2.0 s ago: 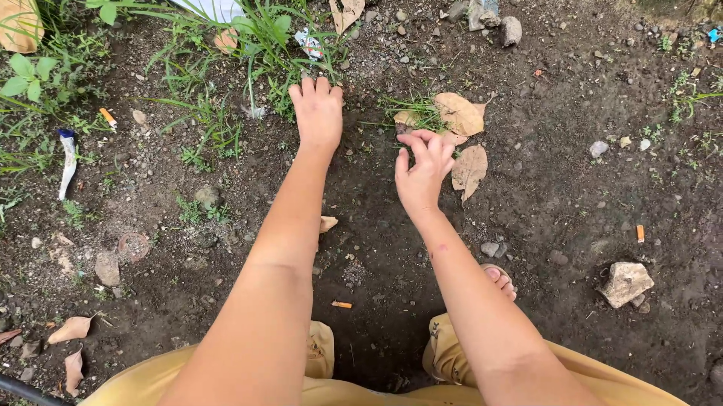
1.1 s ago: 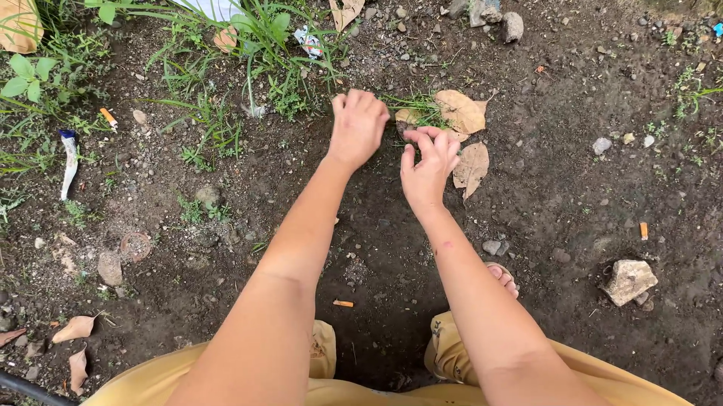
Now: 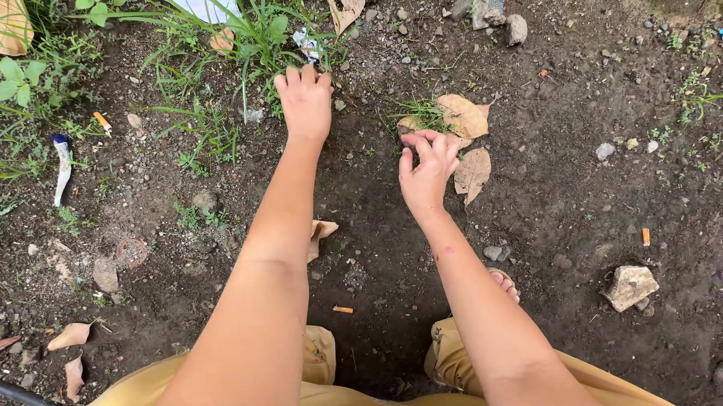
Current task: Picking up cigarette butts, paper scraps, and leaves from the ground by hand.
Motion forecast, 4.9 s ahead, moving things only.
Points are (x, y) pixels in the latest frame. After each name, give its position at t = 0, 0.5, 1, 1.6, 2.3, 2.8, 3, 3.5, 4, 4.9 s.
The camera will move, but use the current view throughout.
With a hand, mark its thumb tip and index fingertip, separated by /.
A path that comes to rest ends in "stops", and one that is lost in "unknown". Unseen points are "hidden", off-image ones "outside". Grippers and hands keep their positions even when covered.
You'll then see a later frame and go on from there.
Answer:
left hand: (327, 90)/(324, 79) (320, 105)/(319, 104) (348, 93)/(345, 74) (328, 89)/(326, 86) (427, 149)/(423, 135) (296, 163)/(301, 132) (294, 139)/(301, 107) (283, 106)/(279, 103) (265, 111)/(265, 110) (328, 136)/(327, 121)
right hand: (405, 152)/(404, 141) (406, 147)/(404, 138) (408, 137)/(408, 124) (419, 138)/(418, 129) (451, 132)/(455, 117) (320, 182)/(316, 169) (334, 188)/(331, 176) (339, 184)/(337, 173) (344, 186)/(341, 175) (339, 197)/(333, 188)

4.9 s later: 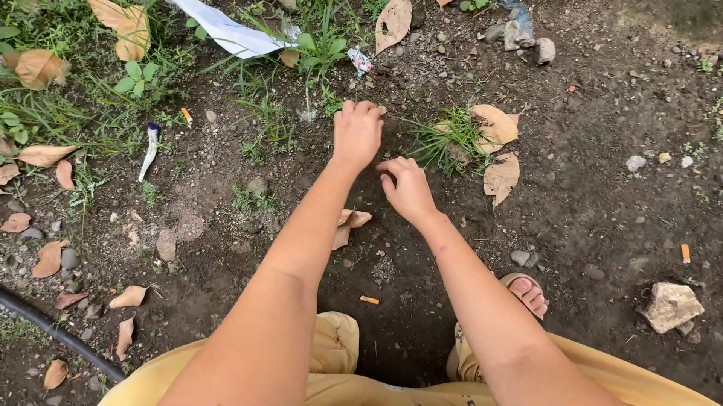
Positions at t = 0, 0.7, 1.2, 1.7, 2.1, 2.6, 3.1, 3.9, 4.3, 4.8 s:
small green weed sprig: (330, 104) (330, 104) (330, 104) (330, 104) (322, 106) (312, 108) (334, 90) (375, 94) hidden hidden
left hand: (379, 124)/(380, 110) (353, 123)/(356, 121) (402, 105)/(400, 101) (350, 131)/(350, 113) (344, 116)/(338, 102) (308, 115)/(306, 113) (335, 106)/(327, 99) (379, 107)/(374, 103) (423, 124)/(422, 110) (344, 117)/(342, 114)
right hand: (385, 178)/(381, 170) (394, 171)/(390, 164) (423, 122)/(420, 109) (413, 151)/(413, 141) (387, 154)/(384, 145) (390, 157)/(388, 148) (395, 156)/(393, 146) (405, 134)/(403, 124) (446, 125)/(444, 121) (391, 158)/(389, 151)

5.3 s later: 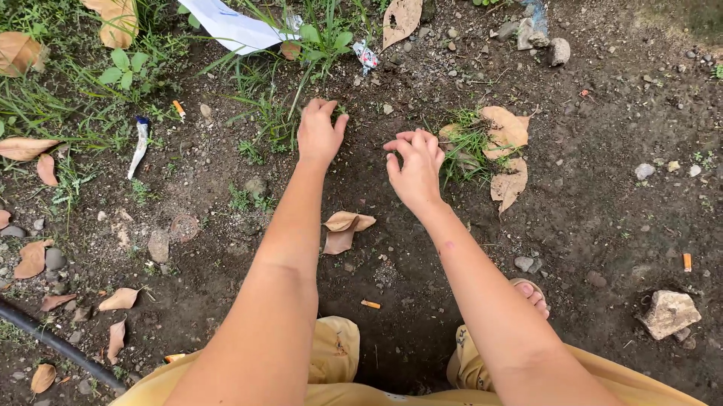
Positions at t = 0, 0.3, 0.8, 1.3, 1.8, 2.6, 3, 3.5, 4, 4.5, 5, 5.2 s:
left hand: (345, 119)/(337, 105) (343, 118)/(338, 111) (356, 111)/(351, 111) (425, 133)/(419, 120) (333, 112)/(326, 103) (345, 119)/(342, 118) (474, 149)/(475, 129) (445, 118)/(430, 86) (364, 63)/(355, 53) (443, 117)/(435, 120) (343, 123)/(348, 113) (271, 139)/(268, 131)
right hand: (390, 159)/(388, 151) (404, 167)/(401, 158) (413, 153)/(411, 145) (447, 135)/(446, 130) (396, 155)/(395, 146) (421, 158)/(419, 149) (501, 123)/(503, 115) (451, 107)/(450, 101) (370, 65)/(364, 68) (403, 106)/(406, 96) (391, 51)/(401, 42) (309, 77)/(310, 79)

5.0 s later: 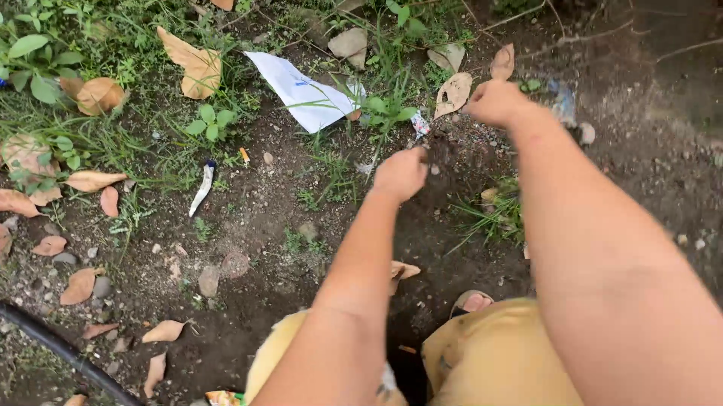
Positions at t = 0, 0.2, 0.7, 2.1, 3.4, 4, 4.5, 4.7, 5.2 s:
left hand: (421, 166)/(423, 158) (357, 175)/(353, 167) (398, 203)/(396, 198) (421, 144)/(411, 146) (359, 159)/(359, 156) (392, 119)/(380, 125) (350, 161)/(340, 151) (353, 160)/(344, 158) (356, 124)/(348, 128)
right hand: (466, 112)/(472, 105) (387, 126)/(386, 126) (386, 144)/(381, 139) (441, 121)/(436, 115) (379, 157)/(379, 159) (385, 157)/(380, 163) (354, 160)/(358, 178) (356, 166)/(355, 175) (362, 162)/(360, 167)

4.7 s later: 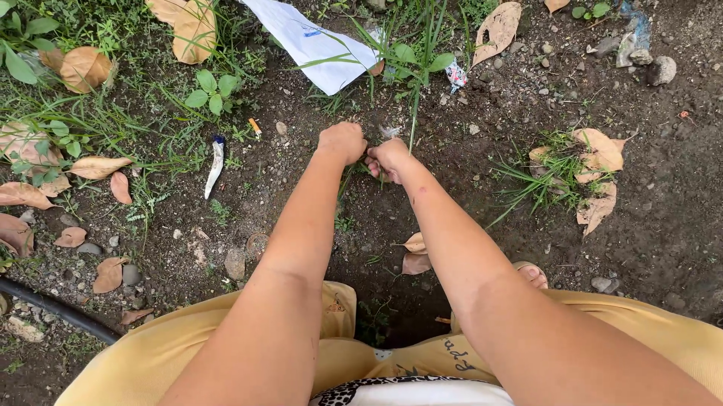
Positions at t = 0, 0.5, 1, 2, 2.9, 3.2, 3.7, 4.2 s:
thin green grass tuft: (351, 167) (345, 152) (352, 153) (350, 154) (369, 123) (367, 133) (354, 164) (435, 156)
left hand: (363, 143)/(353, 141) (363, 103)/(354, 108) (343, 100)/(343, 101) (354, 116)/(345, 120) (390, 79)/(377, 98) (379, 147)/(358, 132) (365, 142)/(353, 133) (456, 128)/(441, 124)
right hand: (368, 149)/(367, 159) (373, 144)/(372, 149) (382, 154)/(381, 164) (387, 136)/(387, 145) (429, 98)/(417, 99) (405, 138)/(409, 140) (411, 164)/(422, 160) (482, 127)/(482, 132)

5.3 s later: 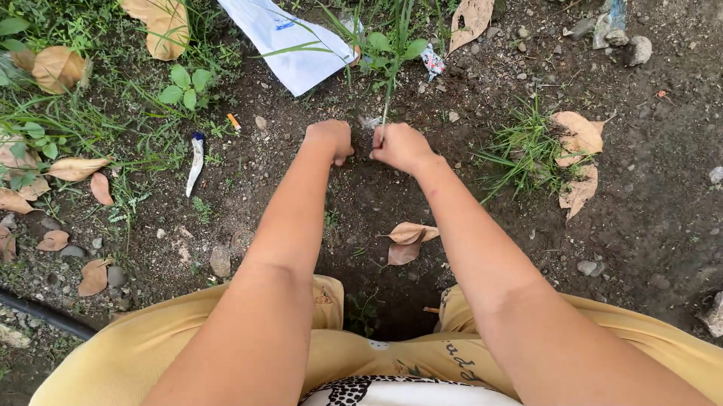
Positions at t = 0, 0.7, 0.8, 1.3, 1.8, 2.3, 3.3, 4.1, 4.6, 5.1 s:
tall grass clump with broad leaves: (396, 52) (396, 52) (396, 52) (396, 52) (396, 52) (396, 52) (386, 55) (379, 51) (361, 57) (388, 53)
left hand: (342, 149)/(337, 149) (354, 167)/(336, 155) (351, 162)/(334, 159) (347, 118)/(341, 131) (355, 108)/(346, 111) (367, 99)/(358, 107) (401, 95)/(401, 86) (393, 83)/(394, 85) (384, 80)/(385, 79) (443, 39)/(439, 44)
right hand: (374, 158)/(379, 150) (396, 109)/(398, 110) (398, 108)/(400, 109) (395, 162)/(407, 157) (424, 110)/(426, 119) (408, 118)/(407, 115) (443, 107)/(444, 106) (432, 115)/(433, 113) (428, 102)/(429, 101) (477, 38)/(471, 40)

